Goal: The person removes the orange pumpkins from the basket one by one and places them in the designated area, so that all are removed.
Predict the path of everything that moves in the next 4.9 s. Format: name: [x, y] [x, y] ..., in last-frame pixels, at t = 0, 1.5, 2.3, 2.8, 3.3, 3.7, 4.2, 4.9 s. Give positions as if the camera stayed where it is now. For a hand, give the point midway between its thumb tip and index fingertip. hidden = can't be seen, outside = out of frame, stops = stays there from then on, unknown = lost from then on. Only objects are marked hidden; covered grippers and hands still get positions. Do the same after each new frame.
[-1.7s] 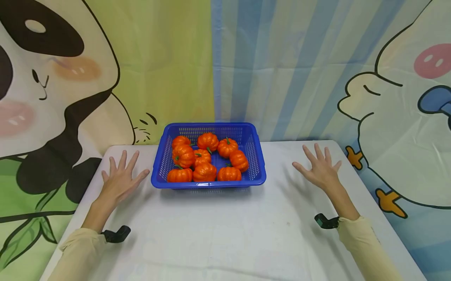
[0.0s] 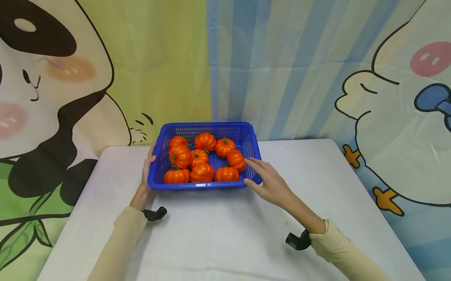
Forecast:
small orange pumpkin: [180, 156] [180, 156] [179, 157] [181, 148] [191, 153] [200, 158] [214, 162] [232, 159]
right hand: [244, 171] [174, 156] [172, 159] [176, 150] [184, 153] [196, 159] [210, 162] [230, 159]

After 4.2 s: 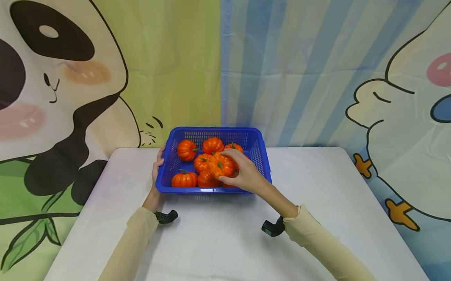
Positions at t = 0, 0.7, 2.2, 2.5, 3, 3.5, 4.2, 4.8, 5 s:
small orange pumpkin: [222, 166] [240, 165] [284, 153] [280, 156] stops
right hand: [218, 167] [238, 164] [285, 151] [281, 153] [280, 154] [281, 153] [277, 162] [253, 185] [249, 188]

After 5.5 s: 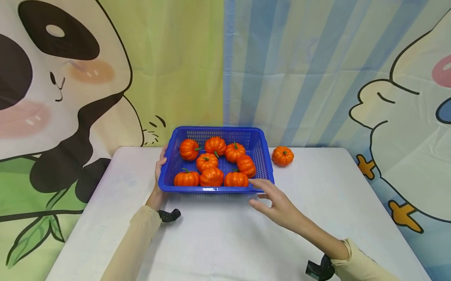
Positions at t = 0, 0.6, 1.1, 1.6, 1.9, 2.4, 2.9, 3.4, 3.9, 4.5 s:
small orange pumpkin: [211, 177] [211, 177] [211, 177] [211, 178] [211, 177] [232, 174] [260, 190] [270, 195] [282, 190] [292, 188]
right hand: [247, 192] [217, 183] [203, 174] [202, 176] [204, 174] [229, 173] [262, 189] [276, 190] [288, 182] [295, 185]

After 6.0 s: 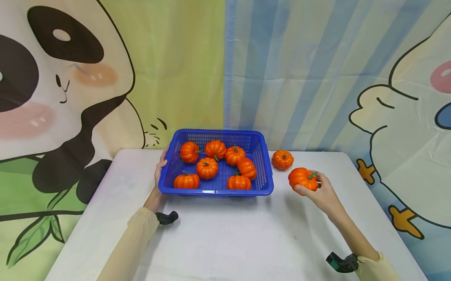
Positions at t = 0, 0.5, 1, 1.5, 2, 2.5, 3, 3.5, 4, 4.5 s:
small orange pumpkin: [303, 180] [305, 175] [307, 167] stops
right hand: [303, 178] [306, 172] [308, 165] [308, 164] [315, 161] [306, 175] [288, 177] [279, 187] [264, 202] [257, 207]

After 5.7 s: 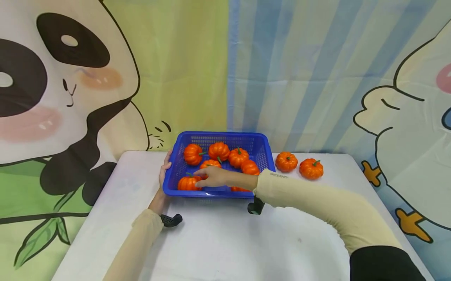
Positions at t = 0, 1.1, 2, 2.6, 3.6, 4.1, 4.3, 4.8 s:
small orange pumpkin: [190, 184] [195, 175] [244, 188] [261, 200] [318, 179] [332, 175] [334, 174] [345, 172]
right hand: [191, 180] [192, 171] [249, 185] [267, 195] [323, 177] [338, 175] [340, 174] [347, 170]

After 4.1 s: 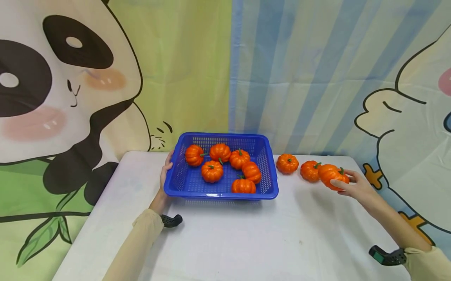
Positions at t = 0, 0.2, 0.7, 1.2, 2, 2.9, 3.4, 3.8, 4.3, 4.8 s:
small orange pumpkin: [333, 176] [335, 176] [346, 174] [342, 174] [337, 173] stops
right hand: [339, 177] [341, 176] [348, 172] unknown

